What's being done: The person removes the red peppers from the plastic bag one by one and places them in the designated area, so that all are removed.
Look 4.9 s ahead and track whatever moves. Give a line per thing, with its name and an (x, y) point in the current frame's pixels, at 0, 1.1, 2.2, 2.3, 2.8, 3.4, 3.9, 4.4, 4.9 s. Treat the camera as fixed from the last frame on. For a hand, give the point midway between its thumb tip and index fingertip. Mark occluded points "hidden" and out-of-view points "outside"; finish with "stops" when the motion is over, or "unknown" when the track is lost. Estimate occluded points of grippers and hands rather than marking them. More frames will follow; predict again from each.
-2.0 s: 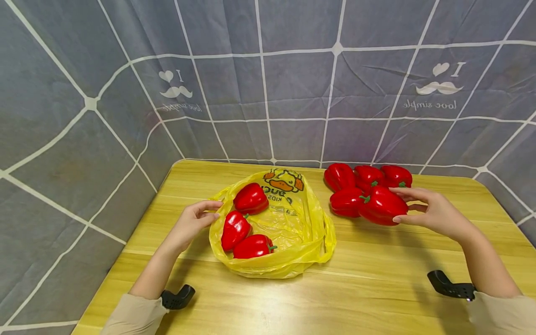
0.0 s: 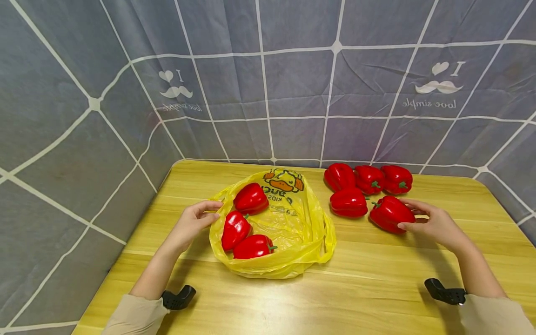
red bell pepper: (391, 215) (386, 205) stops
right hand: (398, 214) (392, 205) (395, 199) (392, 199) (369, 198) (331, 201) (293, 214) (269, 228) (255, 243)

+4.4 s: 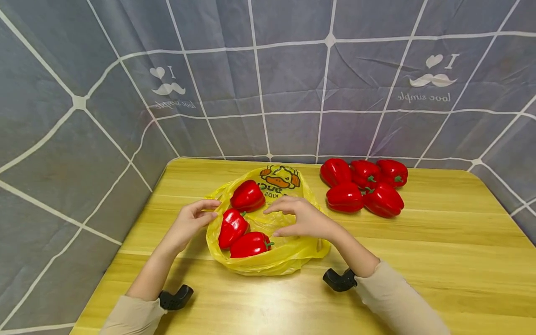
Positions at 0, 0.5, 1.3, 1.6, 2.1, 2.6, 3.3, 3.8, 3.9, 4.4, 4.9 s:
red bell pepper: (250, 245) (250, 245) (249, 249) (249, 249) (248, 249) (251, 245) (258, 238) (266, 233) (268, 232) (276, 227) (285, 223)
right hand: (266, 225) (251, 241) (251, 250) (252, 250) (251, 250) (254, 245) (262, 236) (270, 231) (272, 229) (281, 225) (291, 221)

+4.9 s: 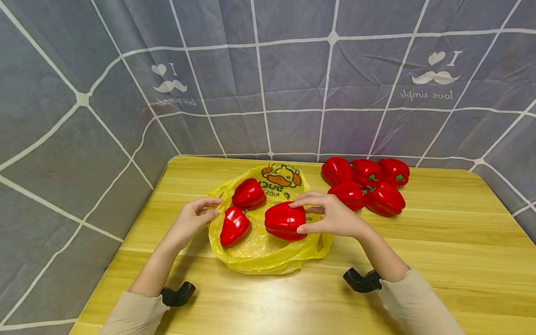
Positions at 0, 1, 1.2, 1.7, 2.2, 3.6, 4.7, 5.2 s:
red bell pepper: (286, 221) (315, 212) (321, 210) (339, 207) (360, 201) (421, 197) (439, 208) (434, 211)
right hand: (292, 219) (324, 210) (330, 207) (349, 203) (371, 199) (434, 195) (449, 204) (440, 206)

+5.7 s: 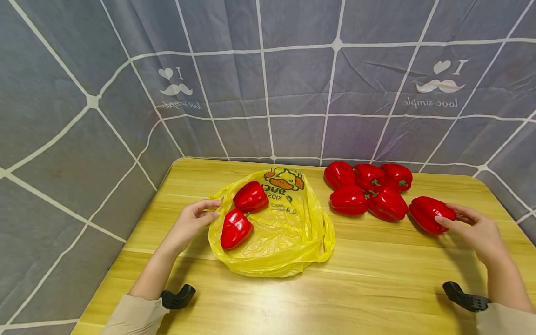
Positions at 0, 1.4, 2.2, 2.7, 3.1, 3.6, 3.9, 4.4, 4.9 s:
red bell pepper: (431, 215) (421, 205) stops
right hand: (438, 212) (426, 202) (425, 195) (411, 183) (381, 179) (340, 180) (321, 179) (295, 181) (271, 185)

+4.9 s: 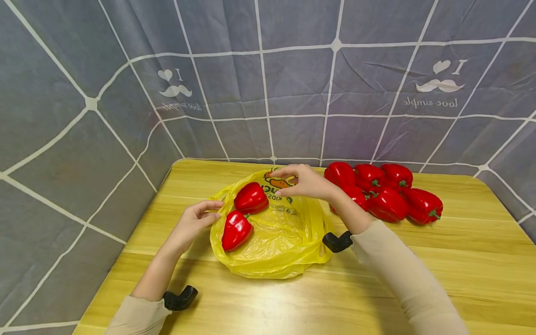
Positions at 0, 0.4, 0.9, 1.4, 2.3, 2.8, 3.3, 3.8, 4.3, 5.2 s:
red bell pepper: (236, 230) (236, 230) (236, 230) (236, 230) (236, 232) (235, 231) (235, 231) (236, 231) (241, 229) (251, 223)
right hand: (270, 186) (255, 190) (244, 200) (238, 210) (236, 227) (235, 227) (236, 228) (236, 228) (243, 226) (254, 220)

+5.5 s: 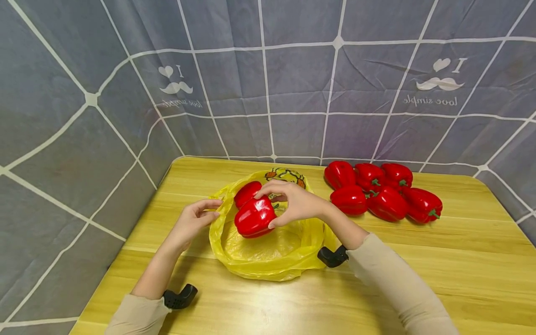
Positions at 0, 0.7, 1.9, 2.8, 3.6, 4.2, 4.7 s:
red bell pepper: (255, 217) (272, 211) (315, 210) (342, 217) (355, 227) stops
right hand: (259, 214) (278, 208) (322, 208) (350, 215) (363, 225) stops

